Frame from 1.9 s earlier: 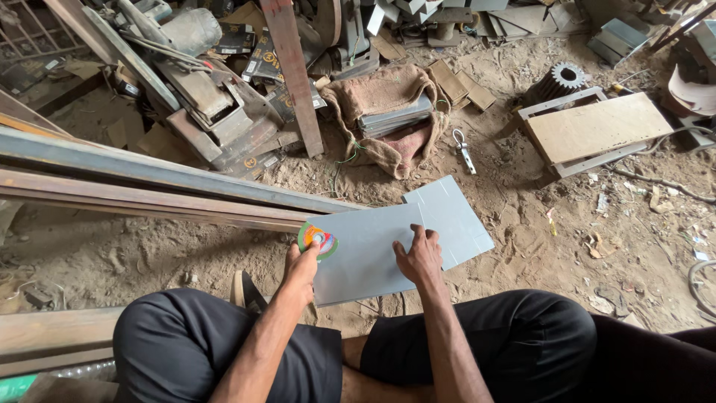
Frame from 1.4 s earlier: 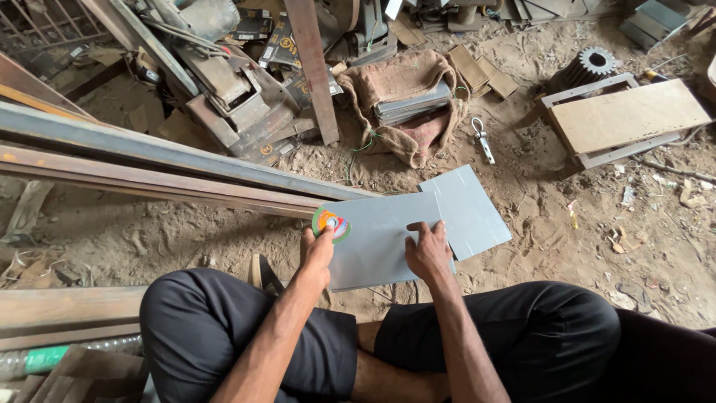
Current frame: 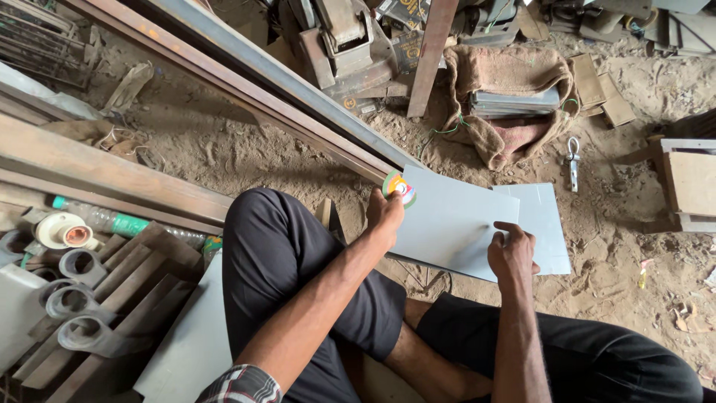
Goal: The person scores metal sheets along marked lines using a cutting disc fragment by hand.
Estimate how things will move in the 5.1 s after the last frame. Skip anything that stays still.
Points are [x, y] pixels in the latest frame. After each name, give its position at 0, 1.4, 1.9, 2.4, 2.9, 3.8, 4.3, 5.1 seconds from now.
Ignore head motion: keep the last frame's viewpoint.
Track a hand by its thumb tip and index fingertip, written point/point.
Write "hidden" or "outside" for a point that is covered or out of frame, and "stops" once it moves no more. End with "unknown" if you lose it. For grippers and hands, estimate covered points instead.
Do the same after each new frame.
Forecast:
green and orange cutting disc fragment: [398, 190] [403, 196] [381, 195] [382, 204] [374, 195] [386, 194] [391, 194] [452, 223]
large grey metal sheet: [453, 224] [454, 226] [438, 223] [441, 229] [442, 222] [453, 213] [457, 212] [458, 200]
left hand: [396, 191]/[374, 191] [402, 201]/[381, 192] [377, 200]/[362, 196] [376, 209]/[360, 204] [373, 199]/[361, 201] [386, 195]/[375, 200] [391, 199]/[388, 202] [448, 225]/[436, 222]
right hand: [498, 239]/[495, 226] [498, 236]/[518, 224] [500, 236]/[518, 225] [520, 246]/[529, 227] [522, 237]/[524, 220] [507, 233]/[504, 218] [502, 237]/[505, 222] [462, 230]/[464, 217]

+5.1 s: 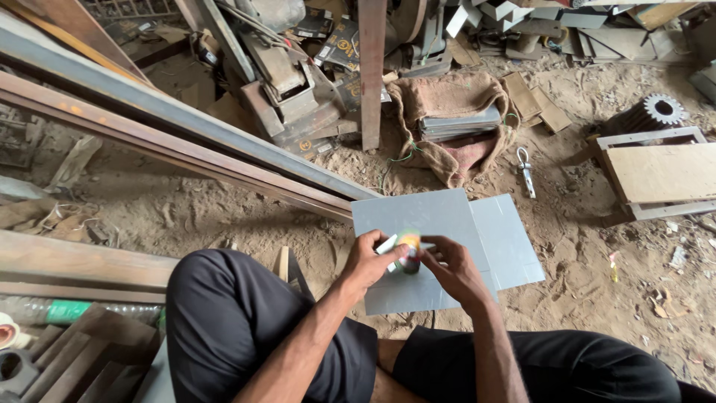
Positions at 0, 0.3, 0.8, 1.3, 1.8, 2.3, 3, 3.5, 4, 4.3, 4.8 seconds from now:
green and orange cutting disc fragment: [409, 247] [416, 244] [409, 243] [403, 255] [405, 245] [404, 250] [404, 255] [399, 264] stops
small grey metal template piece: [387, 245] [391, 245] [360, 229] [359, 232] [356, 228] [360, 227] stops
left hand: [405, 250]/[395, 249] [408, 252]/[401, 248] [362, 232]/[362, 226] [373, 242]/[363, 225] [370, 240]/[361, 219] [375, 238]/[366, 219] stops
right hand: [419, 253]/[420, 239] [423, 247]/[424, 246] [414, 240]/[413, 224] [407, 259]/[403, 251] [410, 248]/[407, 240] [410, 254]/[406, 246] [412, 259]/[410, 251] [408, 271]/[404, 262] stops

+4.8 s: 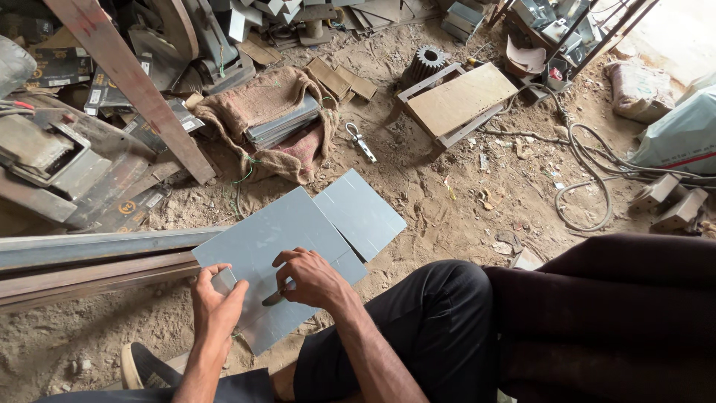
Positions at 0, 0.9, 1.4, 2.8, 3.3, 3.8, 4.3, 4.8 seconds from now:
green and orange cutting disc fragment: [275, 297] [274, 295] [282, 294] [288, 290] [290, 280] [290, 280] [291, 277] [293, 273]
small grey metal template piece: [224, 281] [221, 284] [221, 285] [240, 278] [244, 280] [245, 278] [228, 285] [237, 299]
left hand: [245, 283]/[228, 267] [241, 287]/[226, 270] [241, 289]/[226, 272] [255, 283]/[235, 270] [259, 285]/[239, 271] [260, 285]/[240, 269] [240, 298]/[221, 278] [234, 304]/[201, 293]
right hand: [288, 295]/[283, 292] [284, 293]/[282, 290] [293, 297]/[289, 291] [290, 292]/[291, 285] [293, 284]/[293, 275] [296, 288]/[294, 275] [296, 284]/[297, 271] [296, 279]/[300, 263]

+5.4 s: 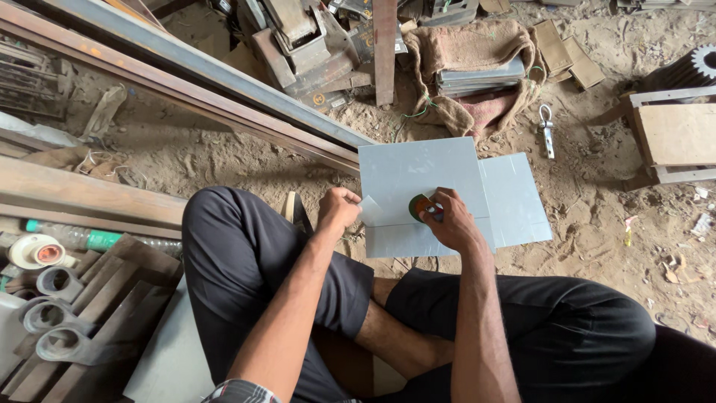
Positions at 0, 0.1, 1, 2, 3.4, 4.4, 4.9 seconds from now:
green and orange cutting disc fragment: [423, 208] [423, 208] [425, 208] [424, 208] [414, 199] [388, 213] [394, 211]
small grey metal template piece: [368, 208] [369, 210] [373, 215] [373, 216] [378, 216] [388, 222] [390, 222]
left hand: [360, 210]/[358, 204] [358, 211]/[356, 209] [365, 214]/[361, 212] [367, 214]/[364, 213] [381, 219]/[369, 207] [385, 226]/[365, 203] [386, 227]/[364, 204]
right hand: [423, 215]/[431, 202] [423, 215]/[432, 202] [424, 215]/[433, 201] [424, 215]/[433, 200] [416, 201]/[420, 195] [386, 218]/[394, 218] [392, 216]/[395, 219]

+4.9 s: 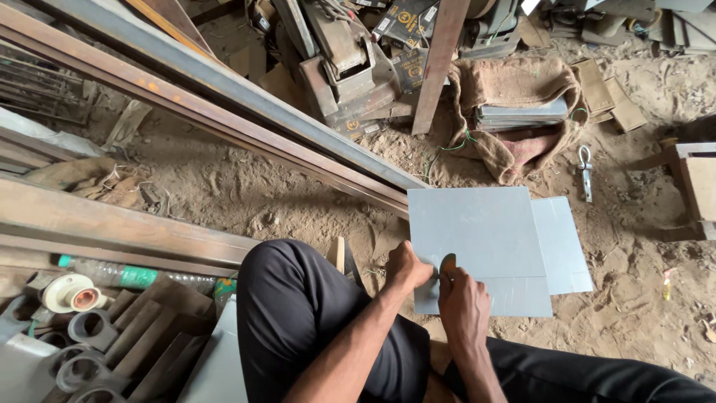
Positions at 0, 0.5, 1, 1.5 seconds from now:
right hand: [446, 274]/[448, 277] [448, 269]/[454, 290] [446, 279]/[451, 296] [442, 262]/[447, 275]

